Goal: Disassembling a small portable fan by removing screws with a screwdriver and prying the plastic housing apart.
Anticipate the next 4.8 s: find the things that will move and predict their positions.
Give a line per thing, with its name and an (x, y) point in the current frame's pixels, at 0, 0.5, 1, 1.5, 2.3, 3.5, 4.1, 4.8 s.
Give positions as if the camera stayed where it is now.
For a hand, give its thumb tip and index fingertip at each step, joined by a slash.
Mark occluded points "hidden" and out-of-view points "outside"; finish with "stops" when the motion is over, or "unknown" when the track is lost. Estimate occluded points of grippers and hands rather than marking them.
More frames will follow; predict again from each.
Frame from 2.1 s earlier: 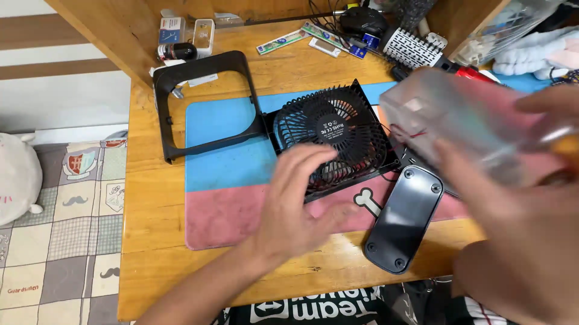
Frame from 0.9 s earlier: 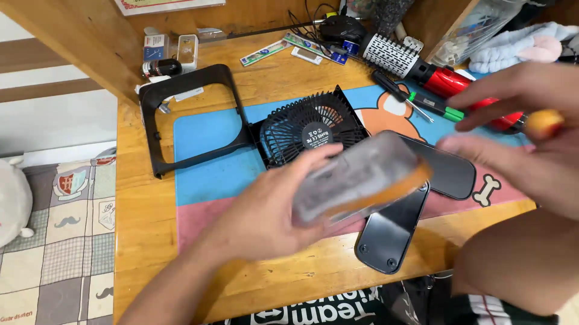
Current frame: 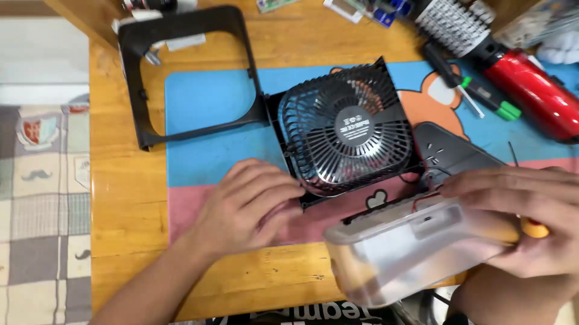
translucent plastic water tank: (421, 248) (405, 225) (399, 217) (357, 213) (331, 229) (294, 206) (290, 206) (346, 204)
black fan body with grille: (344, 131) (336, 126) (339, 126) (331, 124) (342, 116) (349, 112) (348, 116) (346, 109)
long screwdriver with orange handle: (530, 217) (499, 204) (482, 195) (446, 205) (520, 185) (456, 165) (448, 170) (473, 170)
left hand: (302, 209)/(301, 193) (293, 194)/(295, 198) (281, 192)/(296, 201) (283, 205)/(294, 196) (275, 219)/(271, 185) (257, 180)/(240, 148) (253, 159)/(241, 139) (302, 204)/(279, 175)
right hand: (465, 258)/(466, 200) (457, 238)/(444, 190) (435, 220)/(432, 182) (394, 226)/(403, 193) (441, 173)/(473, 172) (409, 175)/(406, 190) (395, 188)/(404, 197) (403, 236)/(397, 186)

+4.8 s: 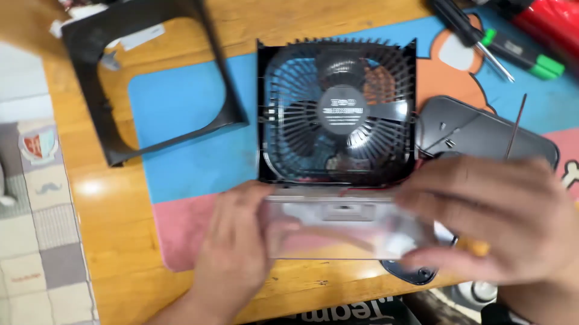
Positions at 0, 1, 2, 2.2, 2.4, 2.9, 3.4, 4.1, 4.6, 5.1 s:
translucent plastic water tank: (344, 224) (371, 226) (393, 221) (393, 221) (389, 221) (376, 225) (337, 225) (309, 228) (305, 241) (267, 221)
black fan body with grille: (338, 113) (308, 130) (309, 131) (313, 129) (318, 127) (319, 128) (321, 119) (318, 126) (335, 146) (342, 154)
long screwdriver with orange handle: (498, 185) (449, 188) (463, 184) (464, 184) (459, 184) (448, 183) (415, 187) (402, 210) (486, 147) (463, 176)
left hand: (298, 221)/(269, 192) (312, 249)/(304, 189) (293, 202)/(298, 199) (295, 204)/(299, 200) (295, 202)/(300, 198) (294, 204)/(300, 197) (271, 195)/(278, 189) (271, 282)/(273, 190) (249, 240)/(256, 173) (228, 159)/(233, 141)
right hand: (410, 265)/(403, 201) (400, 252)/(375, 211) (416, 244)/(388, 208) (418, 240)/(386, 207) (409, 239)/(385, 205) (395, 241)/(372, 207) (352, 228)/(340, 207) (319, 245)/(306, 210) (379, 218)/(435, 198) (378, 243)/(393, 228)

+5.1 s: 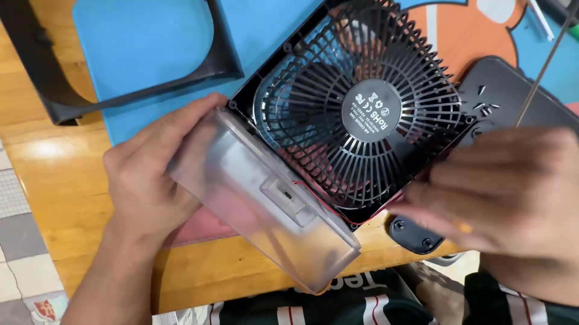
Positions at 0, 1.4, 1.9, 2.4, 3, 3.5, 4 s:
translucent plastic water tank: (264, 199) (257, 188) (256, 190) (262, 191) (301, 219) (300, 205) (314, 189)
black fan body with grille: (357, 113) (357, 115) (358, 117) (356, 116) (374, 125) (352, 111) (366, 87)
long screwdriver with orange handle: (511, 137) (449, 180) (448, 176) (529, 133) (494, 131) (474, 189) (442, 195)
left hand: (208, 123)/(213, 99) (215, 105)/(214, 90) (212, 103)/(214, 91) (214, 110)/(220, 90) (245, 144)/(250, 115) (227, 145)/(236, 107) (241, 137)/(237, 102)
right hand: (397, 218)/(413, 200) (371, 236)/(360, 226) (375, 223)/(357, 220) (394, 212)/(405, 176) (368, 207)/(368, 190) (335, 309)/(336, 209) (360, 267)/(346, 184)

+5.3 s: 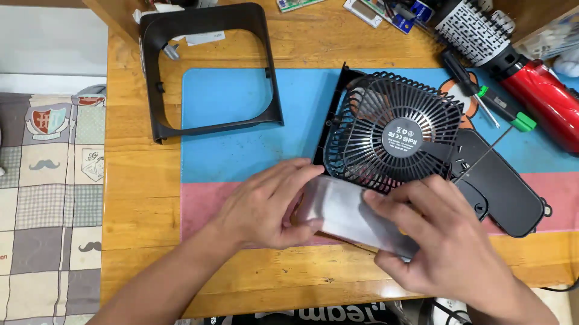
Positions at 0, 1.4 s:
translucent plastic water tank: (356, 217) (414, 223)
black fan body with grille: (391, 135) (407, 141)
long screwdriver with orange handle: (451, 183) (519, 178)
left hand: (320, 223)/(319, 169) (344, 213)/(354, 131)
right hand: (377, 239)/(369, 198) (444, 265)/(445, 202)

